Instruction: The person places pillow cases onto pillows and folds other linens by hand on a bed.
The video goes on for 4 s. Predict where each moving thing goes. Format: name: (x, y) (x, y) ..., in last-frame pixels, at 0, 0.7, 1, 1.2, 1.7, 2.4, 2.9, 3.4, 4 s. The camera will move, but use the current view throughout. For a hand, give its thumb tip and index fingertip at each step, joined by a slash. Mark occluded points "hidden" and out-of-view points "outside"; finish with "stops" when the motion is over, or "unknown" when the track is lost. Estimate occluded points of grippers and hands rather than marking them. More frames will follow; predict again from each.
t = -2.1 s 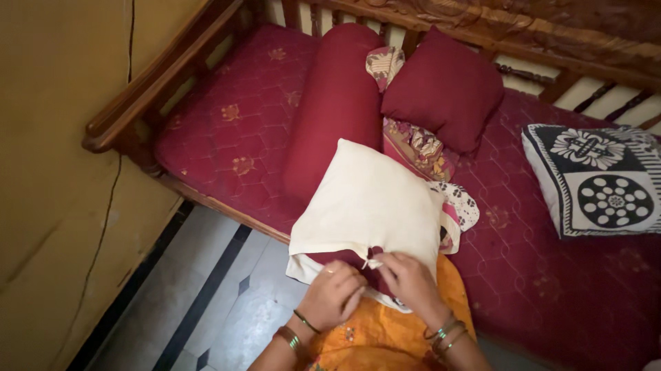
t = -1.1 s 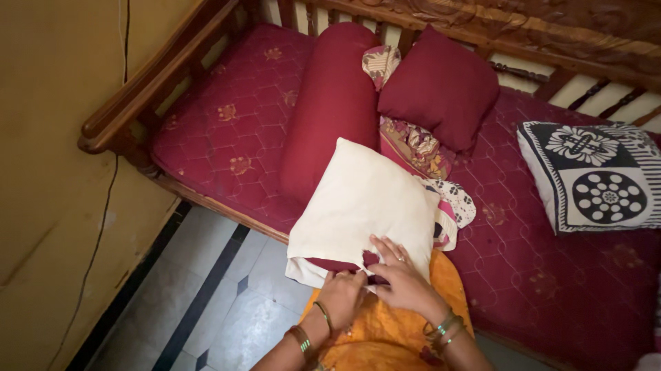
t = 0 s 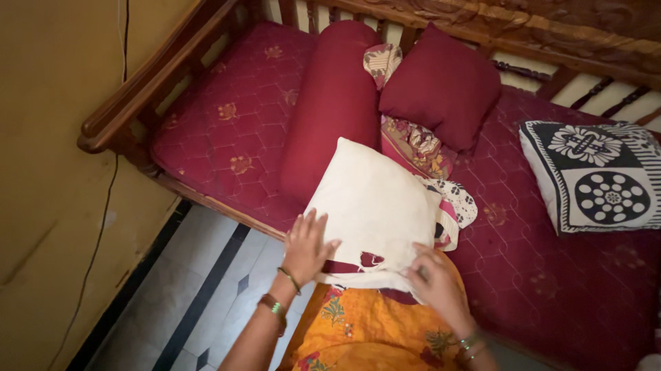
cushion in cream and black cover: (372, 214) (370, 222) (386, 211) (397, 178) (419, 215) (404, 225) (384, 264) (389, 264) (394, 269)
left hand: (334, 244)/(323, 214) (309, 230)/(306, 222) (321, 251)/(315, 223) (309, 240)/(301, 206) (310, 225)/(308, 204) (331, 206)/(362, 198) (311, 224)/(346, 226) (290, 226)/(300, 207) (321, 221)/(320, 218)
right hand: (406, 271)/(416, 273) (427, 226)/(418, 218) (433, 223)/(451, 193) (455, 222)/(482, 174) (479, 238)/(502, 194) (496, 273)/(494, 224) (471, 267)/(447, 234) (465, 255)/(462, 239) (452, 265)/(458, 241)

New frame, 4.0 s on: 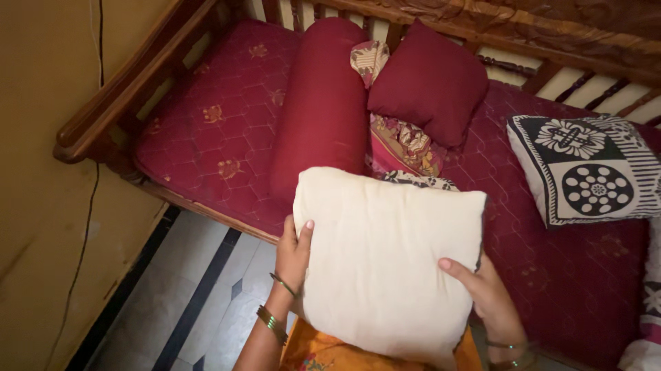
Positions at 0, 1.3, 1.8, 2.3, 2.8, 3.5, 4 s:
cushion in cream and black cover: (387, 263) (359, 274) (395, 275) (580, 194) (527, 91) stops
left hand: (311, 223)/(309, 219) (281, 216)/(294, 220) (350, 198)/(340, 197) (358, 192)/(344, 154) (353, 170)/(351, 148) stops
right hand: (445, 261)/(449, 236) (415, 275)/(412, 250) (488, 262)/(462, 258) outside unknown

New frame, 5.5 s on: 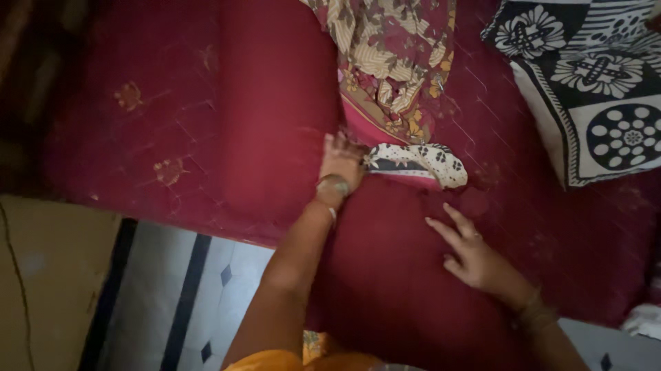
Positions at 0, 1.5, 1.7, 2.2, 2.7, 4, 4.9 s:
maroon square cushion: (408, 273) (399, 267) (411, 258) (389, 263) stops
pink, black and cream floral cloth: (413, 165) (229, 103) (230, 97) stops
cream and black patterned pillowcase: hidden (363, 122) (363, 122) (364, 112) (367, 119) (319, 170) (356, 194)
left hand: (357, 166)/(355, 140) (318, 166)/(280, 118) (315, 161)/(284, 119) (309, 166)/(285, 125) (307, 169)/(285, 126) (304, 152)/(285, 125) (326, 187)/(318, 167)
right hand: (443, 260)/(428, 220) (457, 262)/(440, 227) (458, 228)/(443, 203) (390, 130)/(401, 102) (397, 132)/(402, 128) (366, 166)/(364, 148) (395, 193)/(388, 184)

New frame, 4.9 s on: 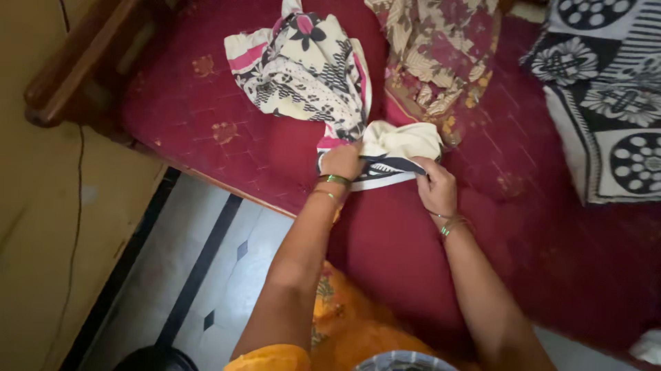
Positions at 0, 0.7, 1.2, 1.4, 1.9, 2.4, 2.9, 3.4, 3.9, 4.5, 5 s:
maroon square cushion: (413, 258) (413, 258) (413, 258) (413, 258) (413, 258) (413, 258) (444, 217) (426, 219) (424, 224) (447, 211) (463, 197)
cream and black patterned pillowcase: (390, 155) (361, 108) (378, 85) (439, 191) (403, 270) (399, 260) (298, 215) (205, 201) (257, 200) (263, 208) (278, 246)
left hand: (365, 157)/(360, 141) (255, 64)/(249, 64) (211, 41)/(227, 39) (186, 155)/(218, 143) (362, 190)/(359, 169) (344, 204)/(334, 206) (196, 161)/(214, 144) (163, 169)/(178, 165) (203, 174)/(223, 165) (239, 175)/(247, 154) (266, 222)/(273, 211)
right hand: (423, 166)/(418, 157) (507, 14)/outside outside outside (609, 119)/(550, 99) (465, 173)/(472, 159) (426, 187)/(441, 147) (424, 152)/(437, 132) (418, 167)/(435, 166) (491, 166)/(519, 149) unknown

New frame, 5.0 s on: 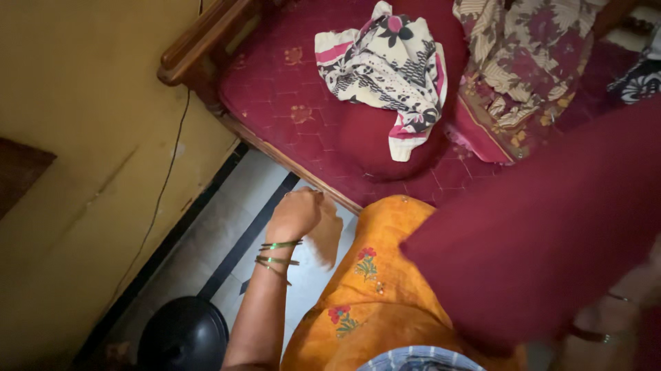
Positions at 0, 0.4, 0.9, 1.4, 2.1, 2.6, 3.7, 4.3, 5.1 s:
maroon square cushion: (502, 209) (523, 210) (469, 191) (423, 196) (420, 205) (408, 199) (380, 198) (379, 199) (431, 235)
cream and black patterned pillowcase: (323, 227) (333, 185) (317, 200) (307, 213) (305, 205) (290, 189) (311, 200) (288, 193) (332, 126)
left hand: (315, 204)/(322, 196) (300, 181)/(309, 150) (301, 177)/(301, 143) (296, 183)/(311, 128) (331, 134)/(338, 102) (265, 127)/(269, 128) (306, 169)/(316, 138) (320, 109)/(348, 84) (307, 113)/(332, 51)

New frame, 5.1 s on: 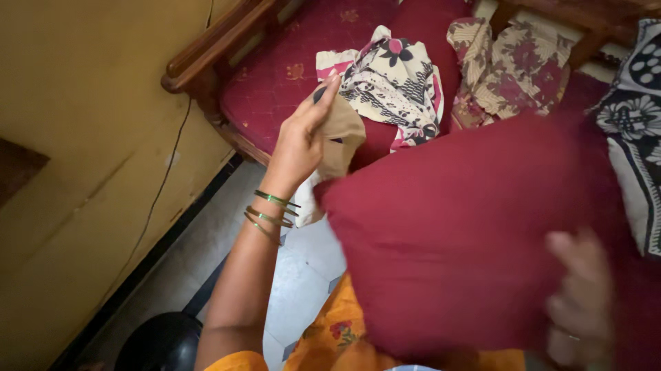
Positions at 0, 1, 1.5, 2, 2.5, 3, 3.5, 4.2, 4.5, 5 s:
maroon square cushion: (460, 237) (410, 263) (398, 247) (410, 255) (392, 257) (397, 251) (388, 259) (376, 262) (371, 264) (386, 266)
cream and black patterned pillowcase: (336, 144) (363, 152) (439, 136) (418, 117) (430, 156) (436, 172) (421, 154) (374, 169) (406, 186) (404, 168)
left hand: (311, 132)/(338, 76) (417, 133)/(441, 113) (390, 128)/(406, 118) (414, 142)/(410, 96) (394, 150)/(403, 140) (374, 156)/(384, 148) (416, 145)/(425, 149) (327, 160)/(333, 154) (322, 166)/(329, 163) (329, 161)/(332, 158)
right hand: (513, 246)/(500, 213) (457, 156)/(454, 133) (460, 128)/(459, 129) (418, 123)/(430, 120) (439, 155)/(443, 145) (449, 185)/(453, 171) (421, 160)/(426, 140) (459, 234)/(459, 226) (472, 224)/(461, 219) (466, 195)/(475, 184)

